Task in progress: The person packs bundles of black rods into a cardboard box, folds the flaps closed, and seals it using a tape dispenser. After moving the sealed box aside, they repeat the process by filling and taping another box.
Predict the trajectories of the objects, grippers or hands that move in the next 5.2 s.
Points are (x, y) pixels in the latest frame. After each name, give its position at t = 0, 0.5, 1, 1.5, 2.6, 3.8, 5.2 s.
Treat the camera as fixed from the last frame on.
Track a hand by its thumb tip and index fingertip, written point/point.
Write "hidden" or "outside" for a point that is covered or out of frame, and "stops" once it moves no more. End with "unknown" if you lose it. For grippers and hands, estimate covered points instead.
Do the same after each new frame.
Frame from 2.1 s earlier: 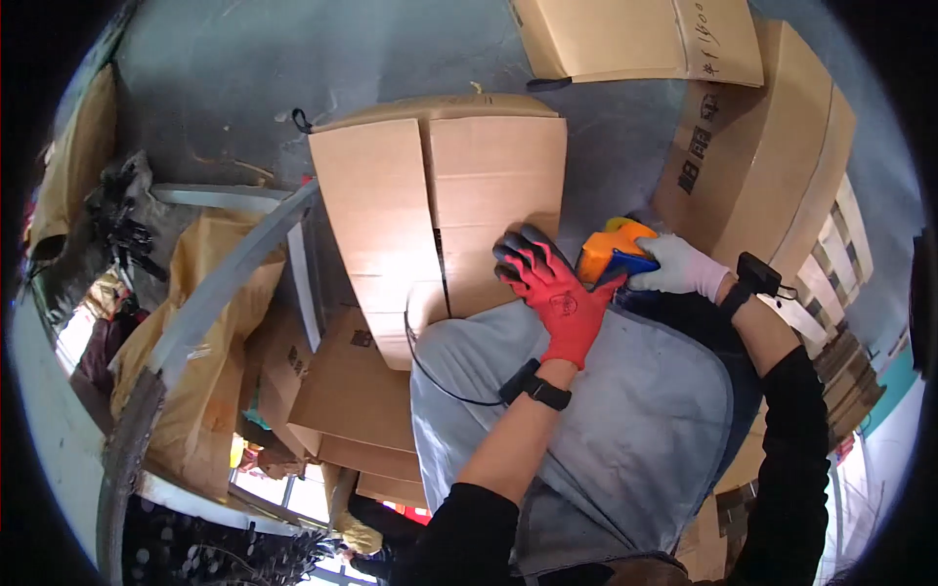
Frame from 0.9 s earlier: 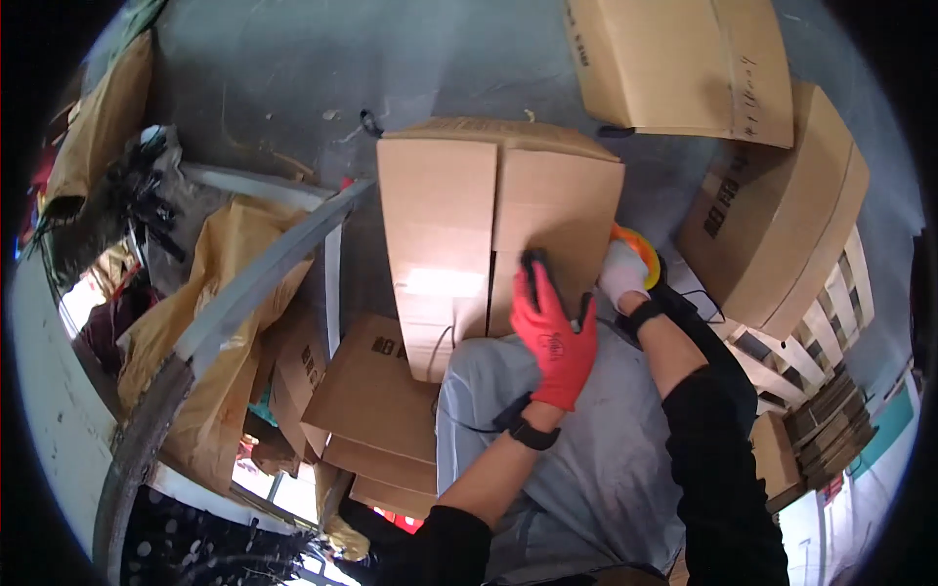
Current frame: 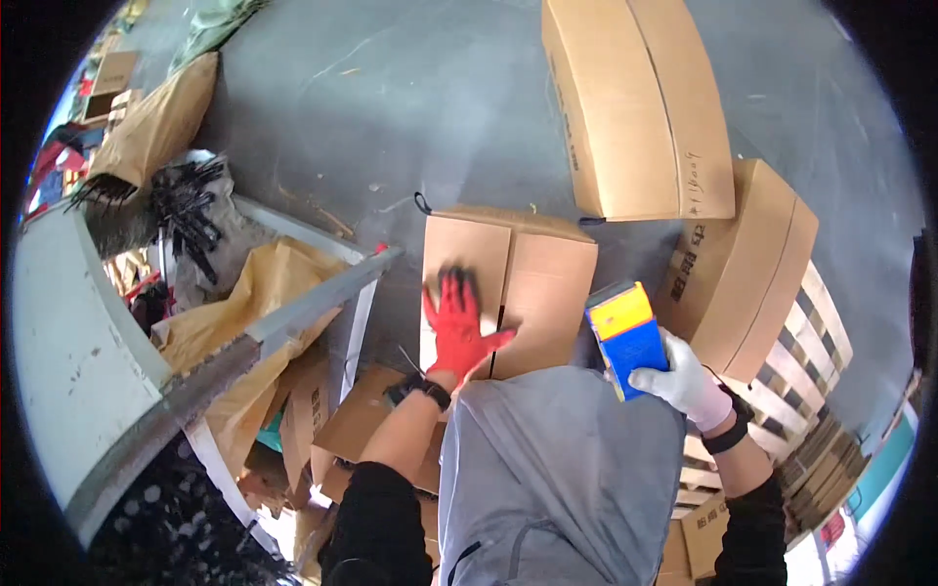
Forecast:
brown cardboard box: (506, 293) (496, 320) (505, 323) (546, 323) (521, 320) (532, 307) (549, 338)
blue and orange tape dispenser: (626, 337) (623, 350) (625, 405) (603, 425) (542, 366) (526, 336) (632, 484)
left hand: (518, 314)/(478, 258) (507, 327)/(451, 275) (455, 371)/(410, 371) (557, 424)/(548, 431) (458, 233)/(464, 233) (498, 307)/(487, 260) (497, 218)/(493, 198)
right hand: (627, 369)/(623, 327) (627, 371)/(623, 348) (641, 409)/(640, 387) (623, 446)/(614, 412) (554, 384)/(563, 380) (542, 356)/(549, 356) (631, 496)/(637, 486)

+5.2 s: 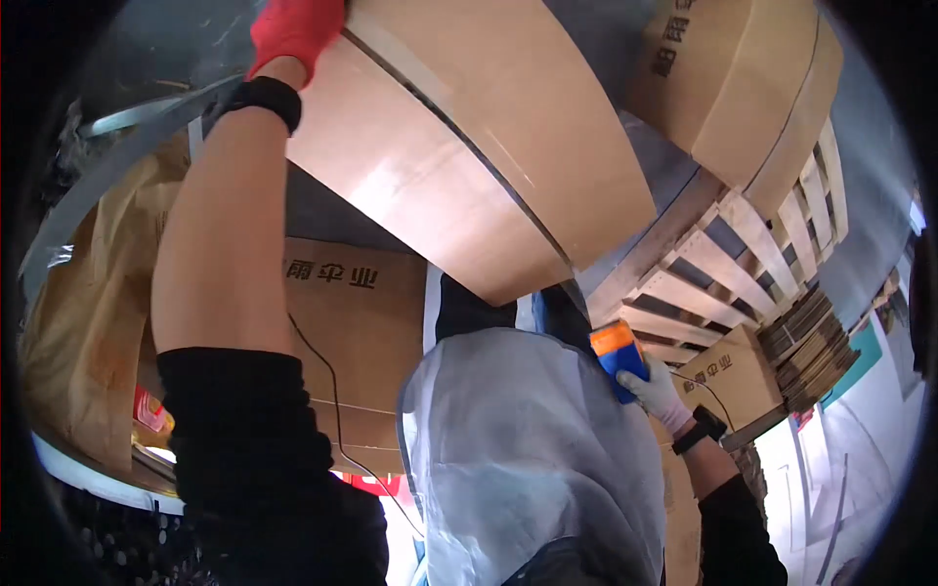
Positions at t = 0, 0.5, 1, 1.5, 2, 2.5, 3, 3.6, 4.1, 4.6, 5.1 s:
brown cardboard box: (462, 139) (474, 150) (461, 143) (450, 138) (465, 144) (449, 119) stops
blue and orange tape dispenser: (620, 359) (601, 323) (578, 290) (570, 277) (576, 274) (661, 254) (574, 157) (505, 254) stops
bundle of black rods with white wrap: hidden hidden hidden hidden hidden hidden (416, 350) (416, 341) (384, 376) (385, 361) (422, 378)
left hand: outside outside (581, 274)/(580, 214) (567, 256)/(563, 210) (603, 286)/(591, 232) (485, 450)/(459, 419) (472, 463)/(481, 457) (412, 363)/(403, 358) (396, 387)/(374, 361) (399, 379)/(371, 350) (426, 401)/(398, 373)
right hand: (618, 375)/(622, 357) (599, 338)/(605, 321) (580, 299)/(586, 280) (561, 287)/(569, 275) (591, 224)/(578, 214) (650, 277)/(672, 259) (577, 212)/(602, 173) (413, 339)/(410, 329) (365, 403)/(368, 383) (385, 399)/(386, 380) (436, 413)/(446, 407)

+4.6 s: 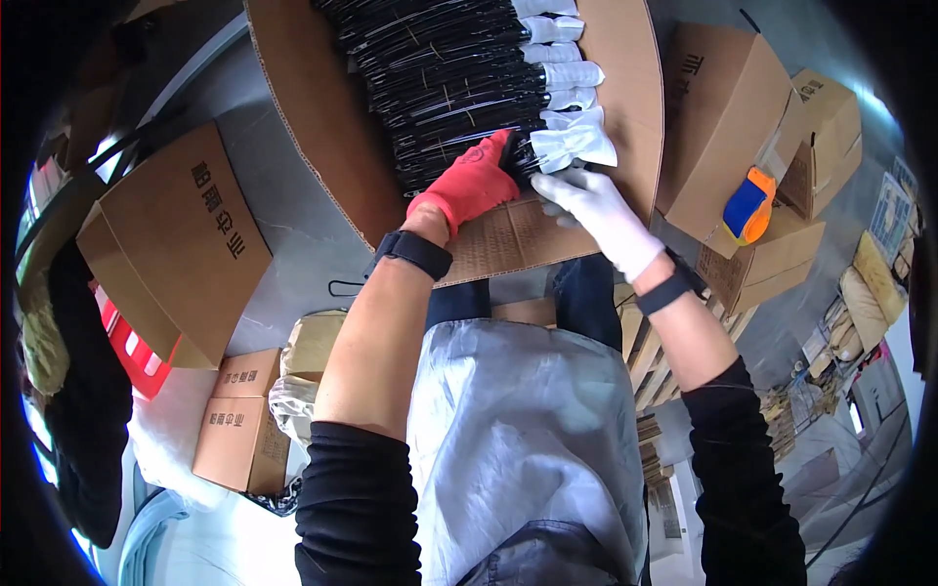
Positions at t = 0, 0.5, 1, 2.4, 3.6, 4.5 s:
brown cardboard box: (469, 103) (469, 103) (469, 103) (450, 83) (474, 110) (427, 27)
bundle of black rods with white wrap: (513, 158) (523, 216) (531, 206) (506, 185) (503, 195) hidden
left hand: (517, 189)/(514, 133) (540, 239)/(540, 181) (546, 226)/(541, 182) (568, 198)/(565, 130) (528, 283)/(520, 250) (514, 202)/(509, 157)
right hand: (537, 185)/(536, 172) (617, 250)/(618, 255) (632, 230)/(627, 239) (582, 195)/(577, 202) (553, 269)/(544, 243) (480, 119)/(484, 73)

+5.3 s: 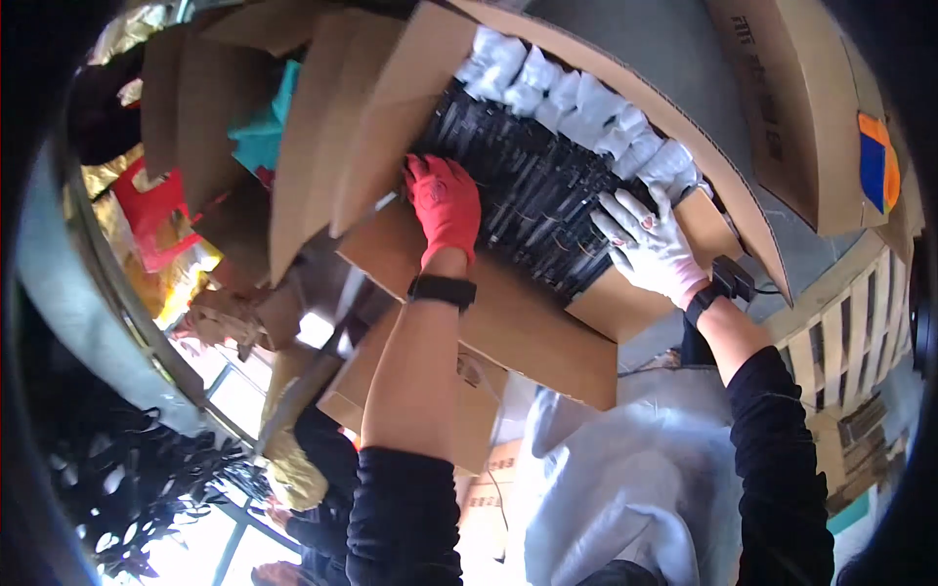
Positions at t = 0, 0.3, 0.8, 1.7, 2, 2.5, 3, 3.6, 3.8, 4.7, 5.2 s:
brown cardboard box: (542, 205) (562, 192) (580, 203) (594, 204) (595, 190) (603, 187) (600, 188) (597, 190) (600, 198) (647, 225) (648, 213)
left hand: (452, 165)/(430, 156) (371, 73)/(375, 65) (536, 128)/(469, 110) (497, 236)/(461, 229) (508, 207)/(463, 221) (503, 158)/(447, 122) (556, 170)/(531, 113) (451, 149)/(424, 124) (462, 166)/(437, 148) (573, 124)/(550, 58) (609, 174)/(602, 131)
right hand: (619, 248)/(603, 215) (628, 250)/(615, 219) (590, 241)/(574, 214) (550, 202)/(537, 166) (591, 254)/(583, 212) (611, 274)/(606, 238) (606, 270)/(598, 235) (607, 278)/(609, 241) (617, 280)/(616, 242) (643, 251)/(640, 203) (637, 252)/(631, 207)

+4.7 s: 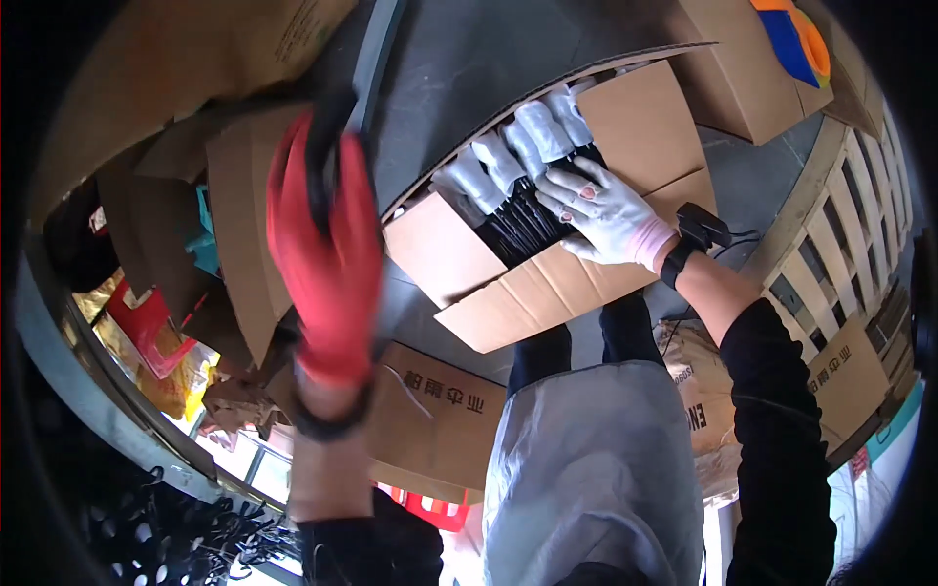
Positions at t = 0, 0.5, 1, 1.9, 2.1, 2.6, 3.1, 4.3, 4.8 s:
brown cardboard box: (557, 212) (551, 201) (596, 193) (588, 204) (543, 193) (581, 196) (556, 197) (542, 216) (552, 208)
left hand: (387, 170)/(343, 117) (490, 180)/(470, 139) (571, 199)/(602, 120) (523, 141)/(520, 92) (456, 12)/(460, 29) (587, 124)/(546, 73) (572, 114)/(538, 64) (482, 292)/(443, 226) (480, 295)/(439, 240)
right hand: (564, 240)/(540, 193) (557, 244)/(531, 202) (555, 215)/(541, 168) (561, 217)/(553, 163) (551, 213)/(540, 158) (557, 235)/(567, 227) (599, 209)/(601, 199) (588, 194)/(576, 170) (589, 202)/(576, 184)

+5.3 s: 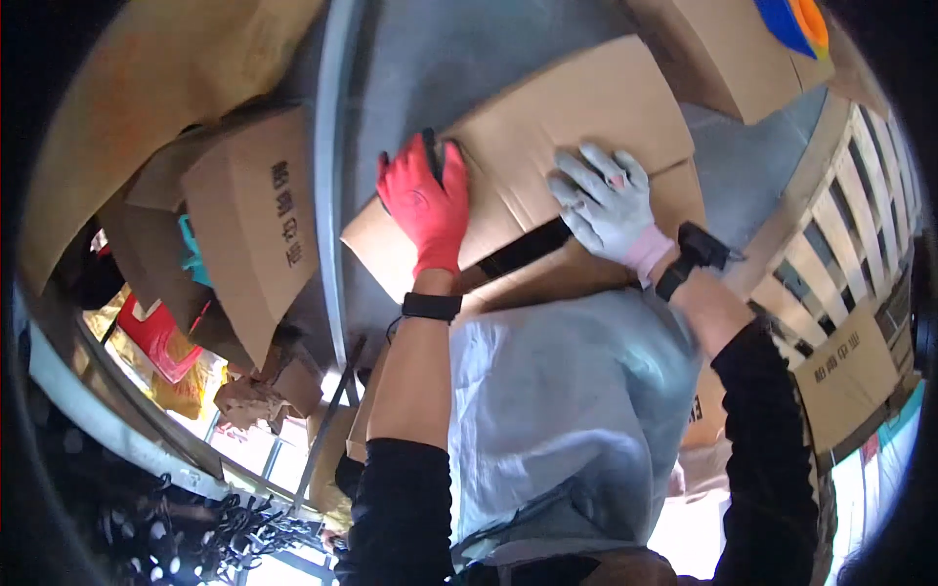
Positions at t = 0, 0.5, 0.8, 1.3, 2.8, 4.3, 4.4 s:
brown cardboard box: (535, 190) (530, 189) (543, 200) (557, 193) (567, 174) (525, 199) (528, 201)
left hand: (456, 147)/(425, 131) (501, 267)/(445, 182) (502, 271)/(444, 189) (501, 236)/(451, 164) (554, 244)/(515, 135) (576, 222)/(521, 123) (555, 193)/(470, 112)
right hand: (572, 206)/(558, 178) (572, 241)/(558, 180) (564, 229)/(551, 167) (562, 235)/(546, 165) (701, 230)/(671, 207) (592, 163)/(571, 123) (596, 162)/(575, 121)

